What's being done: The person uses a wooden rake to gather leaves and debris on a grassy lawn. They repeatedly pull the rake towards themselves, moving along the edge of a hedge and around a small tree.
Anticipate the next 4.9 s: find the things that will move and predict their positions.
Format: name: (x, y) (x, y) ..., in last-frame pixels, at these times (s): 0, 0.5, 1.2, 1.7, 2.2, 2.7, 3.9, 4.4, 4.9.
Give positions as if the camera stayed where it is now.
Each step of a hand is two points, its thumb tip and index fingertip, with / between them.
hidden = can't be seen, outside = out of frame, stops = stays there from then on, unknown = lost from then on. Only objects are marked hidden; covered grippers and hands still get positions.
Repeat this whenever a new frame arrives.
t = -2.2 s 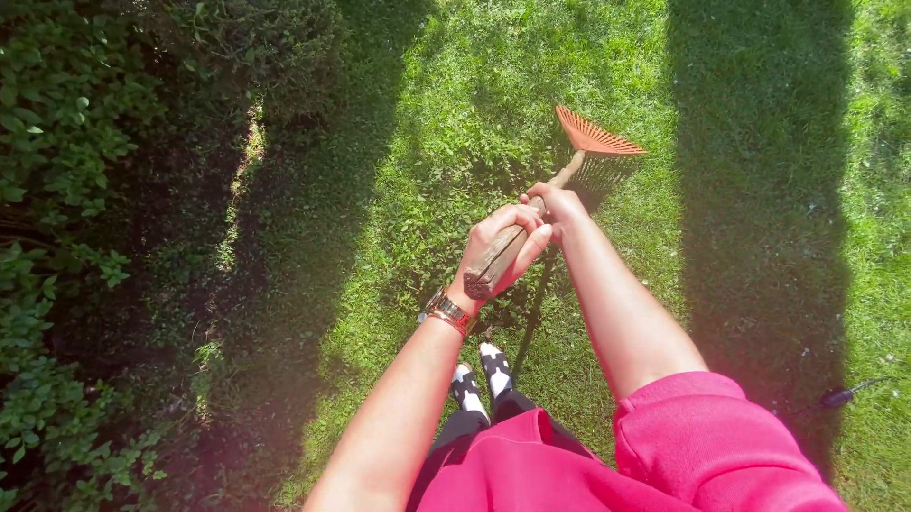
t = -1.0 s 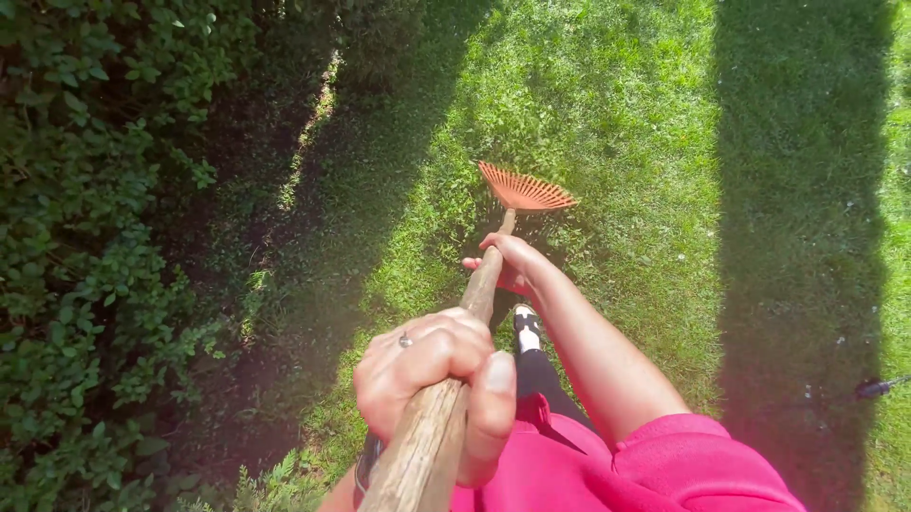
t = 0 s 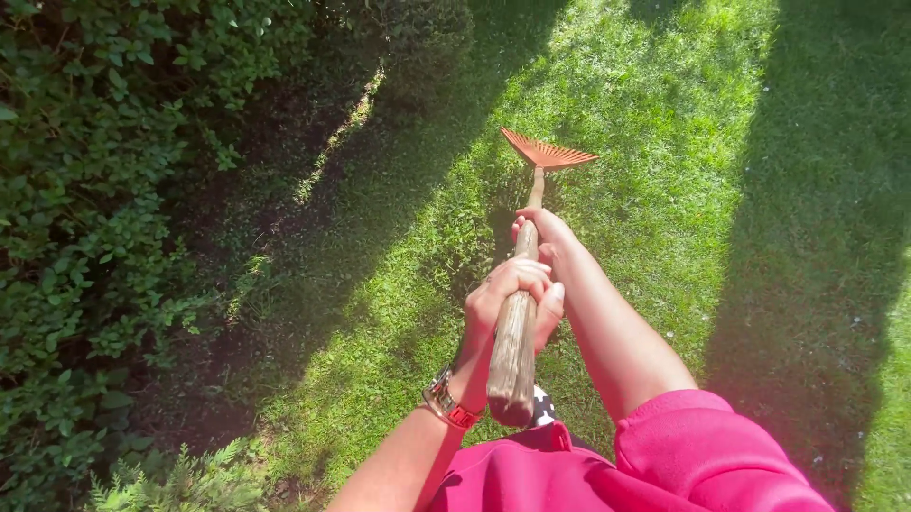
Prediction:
orange fan rake with wooden handle: (531, 223) (540, 201) (514, 313) (490, 421) (469, 446) (469, 340) (476, 502) outside (568, 432)
left hand: (557, 287)/(544, 300) (563, 246)/(549, 257) (556, 418)/(548, 451) outside outside (518, 417)/(505, 415) outside outside (564, 432)/(582, 415)
right hand: (516, 213)/(522, 217) (523, 213)/(523, 223) (497, 284)/(508, 286) (477, 359)/(485, 357) (458, 354)/(467, 353) (465, 346)/(465, 346) (468, 407)/(475, 407) (486, 500)/(496, 507) (578, 464)/(581, 454)

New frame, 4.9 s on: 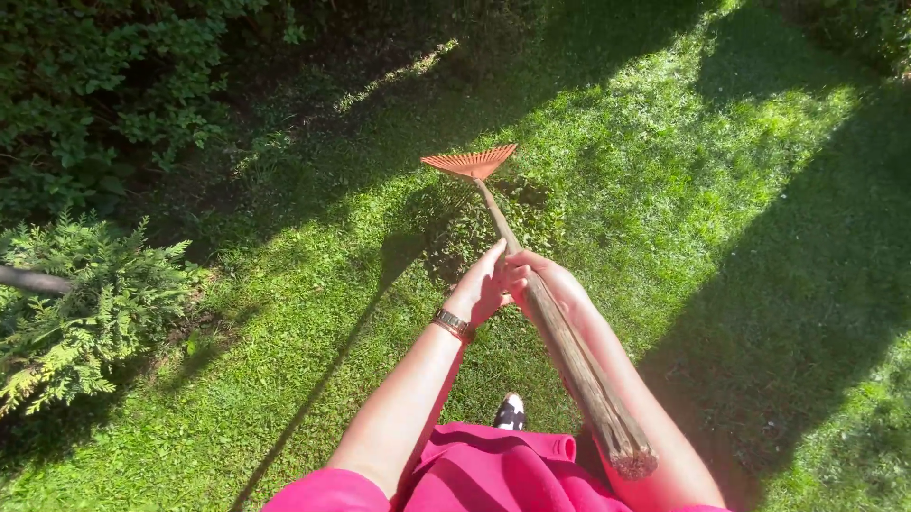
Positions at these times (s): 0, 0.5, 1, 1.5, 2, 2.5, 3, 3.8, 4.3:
orange fan rake with wooden handle: (510, 242) (519, 201) (484, 151) (491, 146) (503, 152) (518, 159) (481, 147) (473, 161) (523, 180)
left hand: (507, 238)/(523, 249) (532, 196)/(507, 207) (477, 150)/(461, 164) (467, 145)/(458, 164) (475, 150)/(470, 166) (499, 170)/(499, 179) (465, 159)/(463, 164) (465, 171)/(465, 176) (516, 190)/(515, 202)
right hand: (507, 258)/(512, 258) (558, 217)/(560, 216) (546, 151)/(545, 155) (550, 124)/(547, 129) (564, 128)/(563, 131) (597, 132)/(594, 133) (551, 124)/(552, 126) (527, 137)/(525, 137) (595, 149)/(600, 147)

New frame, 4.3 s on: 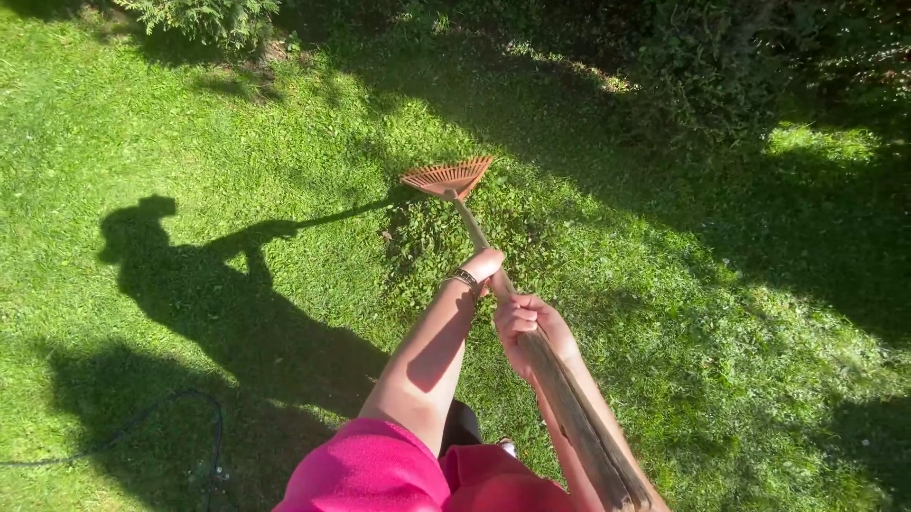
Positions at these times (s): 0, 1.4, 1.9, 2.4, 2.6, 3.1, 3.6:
orange fan rake with wooden handle: (487, 256) (503, 196) (499, 226) (477, 256) (464, 265) (440, 286) (437, 292)
left hand: (502, 260)/(495, 268) (527, 223)/(506, 208) (514, 241)/(506, 240) (455, 287)/(467, 248) (442, 324)/(465, 281) (467, 327)/(460, 320) (460, 333)/(446, 333)
right hand: (514, 296)/(520, 300) (513, 227)/(506, 233) (506, 255)/(498, 261) (480, 268)/(471, 278) (472, 281)/(457, 291) (475, 288)/(482, 293) (501, 309)/(495, 306)

